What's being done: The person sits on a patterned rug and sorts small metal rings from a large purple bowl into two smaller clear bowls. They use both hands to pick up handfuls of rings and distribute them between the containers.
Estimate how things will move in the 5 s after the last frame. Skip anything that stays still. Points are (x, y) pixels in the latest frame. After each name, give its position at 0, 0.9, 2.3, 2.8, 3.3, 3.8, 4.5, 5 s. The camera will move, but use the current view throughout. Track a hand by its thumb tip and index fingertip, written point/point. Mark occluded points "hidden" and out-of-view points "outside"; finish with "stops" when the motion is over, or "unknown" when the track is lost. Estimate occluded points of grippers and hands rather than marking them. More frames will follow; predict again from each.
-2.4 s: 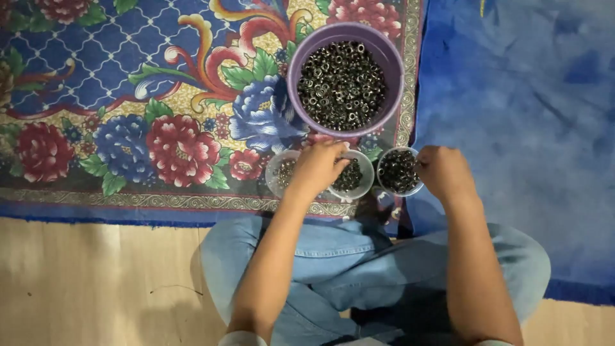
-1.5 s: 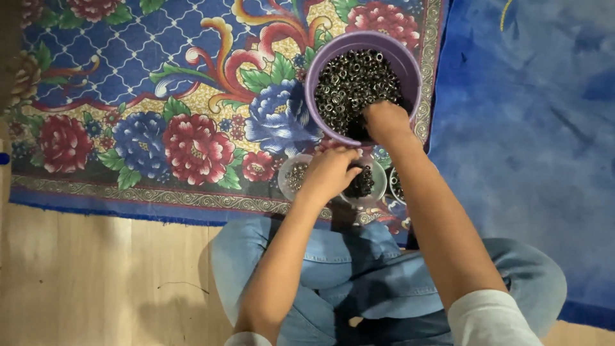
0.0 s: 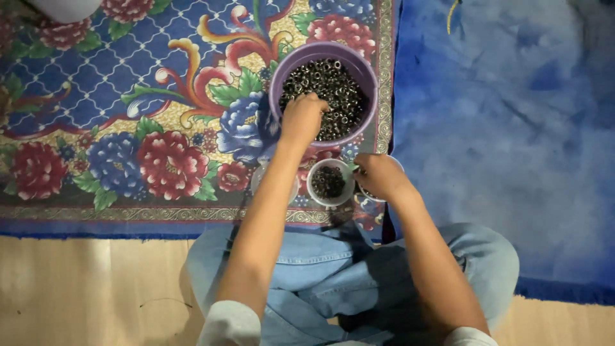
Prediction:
small metal ring: hidden hidden hidden (315, 133) (331, 164) (335, 172) hidden hidden
left hand: (319, 115)/(327, 113) (326, 164)/(331, 160) (316, 119)/(318, 122) (325, 133)/(326, 132) (327, 168)/(329, 167) (317, 125)/(316, 126) (312, 121)/(312, 118) (334, 182)/(336, 181)
right hand: (358, 176)/(358, 168) (355, 170)/(353, 158) (354, 171)/(350, 157) (347, 157)/(344, 146) (331, 170)/(326, 163) (343, 180)/(339, 172) (344, 174)/(342, 166) (343, 165)/(340, 156)

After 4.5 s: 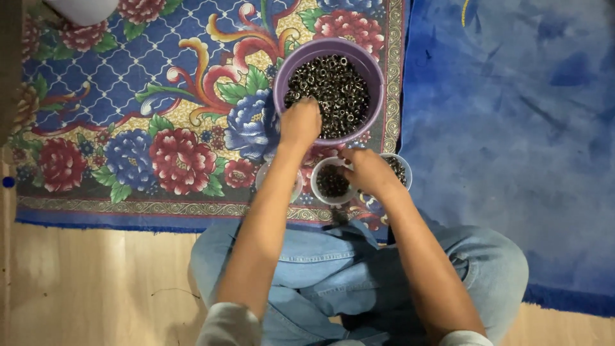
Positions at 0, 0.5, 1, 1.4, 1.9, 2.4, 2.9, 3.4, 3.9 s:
left hand: (315, 118)/(315, 115) (334, 180)/(337, 179) (336, 182)/(338, 180) (332, 180)/(335, 173) (335, 177)/(333, 171) (333, 180)/(332, 172) stops
right hand: (344, 173)/(343, 164) (343, 163)/(340, 154) (344, 120)/(340, 117) (335, 119)/(336, 118) (345, 138)/(345, 137) (343, 142)/(342, 138) (336, 120)/(335, 122) (335, 130)/(335, 125) (335, 165)/(330, 153)

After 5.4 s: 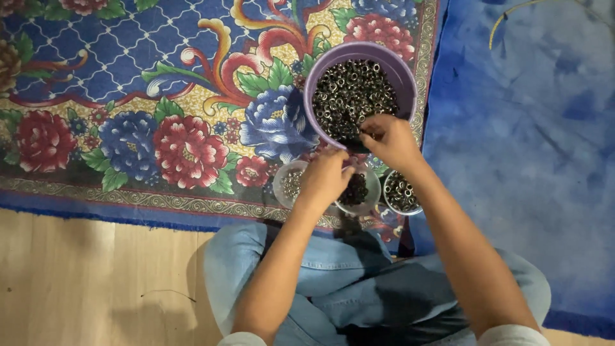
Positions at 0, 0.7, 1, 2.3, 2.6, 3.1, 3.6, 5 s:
small metal ring: (363, 132) (376, 165) (378, 179) (409, 176) hidden hidden hidden hidden
left hand: (352, 172)/(347, 161) (362, 181)/(365, 172) (365, 194)/(368, 177) (362, 190)/(364, 179) (365, 189)/(366, 179) (364, 191)/(365, 179) (360, 187)/(362, 173) (360, 190)/(359, 181)
right hand: (360, 139)/(362, 129) (380, 170)/(376, 165) (385, 187)/(378, 180) (412, 178)/(405, 172) (427, 186)/(418, 182) (415, 162)/(412, 155) (371, 119)/(364, 116) (413, 181)/(409, 181)

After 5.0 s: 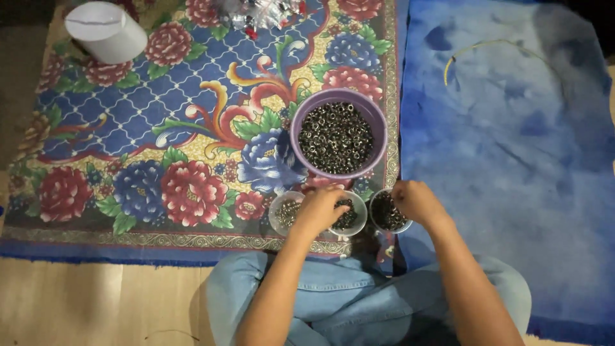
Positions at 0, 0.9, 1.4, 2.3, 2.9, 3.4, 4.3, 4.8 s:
small metal ring: hidden hidden hidden hidden (331, 150) (334, 152) (352, 199) (352, 189)
left hand: (347, 211)/(346, 203) (345, 211)/(344, 201) (346, 213)/(344, 203) (334, 211)/(338, 204) (342, 209)/(342, 197) (344, 207)/(340, 196) (347, 205)/(348, 195) (345, 193)/(345, 183)
right hand: (395, 200)/(392, 200) (397, 210)/(391, 207) (374, 179)/(371, 175) (329, 154)/(327, 150) (330, 153)/(328, 149) (333, 153)/(332, 150) (355, 203)/(352, 196) (358, 192)/(355, 183)

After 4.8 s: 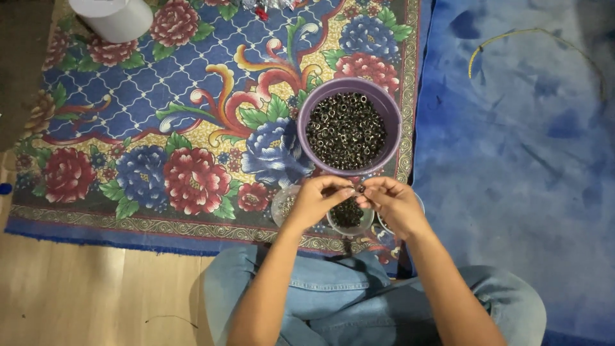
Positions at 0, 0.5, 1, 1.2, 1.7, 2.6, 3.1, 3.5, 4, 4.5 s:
small metal ring: (359, 189) (399, 188) hidden hidden hidden hidden hidden hidden hidden hidden
small metal ring: hidden hidden hidden hidden hidden hidden hidden hidden (336, 142) (346, 172)
left hand: (351, 194)/(352, 183) (352, 193)/(352, 186) (355, 196)/(354, 189) (354, 197)/(354, 191) (357, 198)/(363, 198) (348, 212)/(347, 204) (356, 203)/(357, 196) (343, 205)/(345, 201) (349, 200)/(351, 191) (344, 185)/(337, 182)
right hand: (365, 193)/(363, 183) (400, 194)/(396, 183) (408, 210)/(405, 207) (406, 211)/(404, 208) (362, 207)/(356, 192) (403, 202)/(412, 198) (374, 167)/(375, 159) (333, 143)/(329, 136) (336, 146)/(334, 139) (349, 175)/(347, 169)

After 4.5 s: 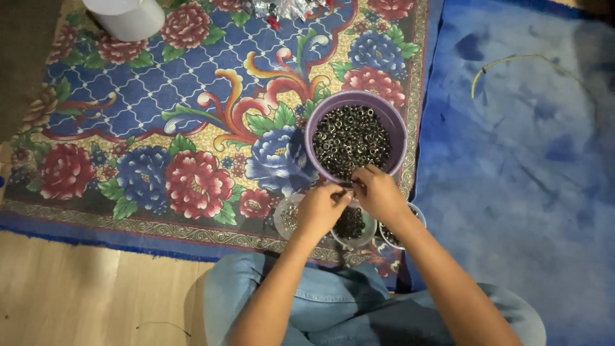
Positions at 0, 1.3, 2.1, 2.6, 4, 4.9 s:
left hand: (352, 196)/(344, 193) (355, 208)/(348, 210) (364, 210)/(366, 213) (361, 209)/(364, 206) (350, 216)/(353, 207) (352, 197)/(348, 191)
right hand: (356, 187)/(354, 180) (408, 215)/(407, 214) (375, 213)/(374, 204) (418, 217)/(414, 210) (345, 157)/(343, 152) (362, 167)/(361, 161)

